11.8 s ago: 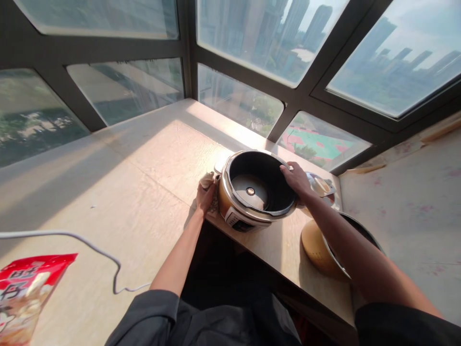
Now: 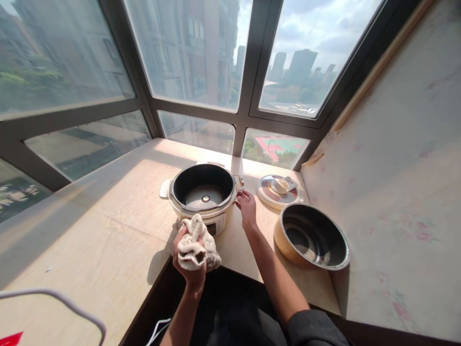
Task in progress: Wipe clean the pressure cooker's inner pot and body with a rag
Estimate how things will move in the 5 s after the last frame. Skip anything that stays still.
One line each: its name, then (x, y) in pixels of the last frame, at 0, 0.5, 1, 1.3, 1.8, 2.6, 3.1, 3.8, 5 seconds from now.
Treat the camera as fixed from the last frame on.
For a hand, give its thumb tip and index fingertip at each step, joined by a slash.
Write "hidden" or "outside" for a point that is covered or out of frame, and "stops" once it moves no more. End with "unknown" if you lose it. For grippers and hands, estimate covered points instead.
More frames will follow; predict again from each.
patterned beige rag: (197, 245) (250, 250) (253, 260) (259, 258) (246, 244) (251, 238) (248, 239) (253, 240) (265, 230)
left hand: (198, 237)/(187, 229) (255, 238)/(250, 228) (255, 235)/(251, 233) (266, 243)/(258, 232) (253, 229)/(244, 221) (258, 225)/(252, 214) (250, 228)/(243, 215) (256, 232)/(256, 219) (267, 216)/(258, 199)
right hand: (239, 195)/(241, 194) (273, 255)/(262, 248) (284, 249)/(265, 240) (274, 258)/(268, 240) (265, 255)/(261, 241) (267, 265)/(260, 260) (266, 268)/(259, 261) (265, 266)/(259, 262) (354, 276)/(350, 270)

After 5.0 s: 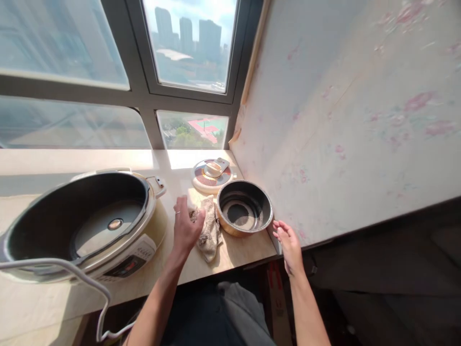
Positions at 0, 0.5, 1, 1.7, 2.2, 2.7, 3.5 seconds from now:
patterned beige rag: (206, 225) (196, 233) stops
inner pot with black lining: (243, 209) (243, 207) (249, 191) (27, 178) (38, 212) (69, 215) (84, 220)
right hand: (278, 227)/(276, 221) (272, 215)/(267, 209) unknown

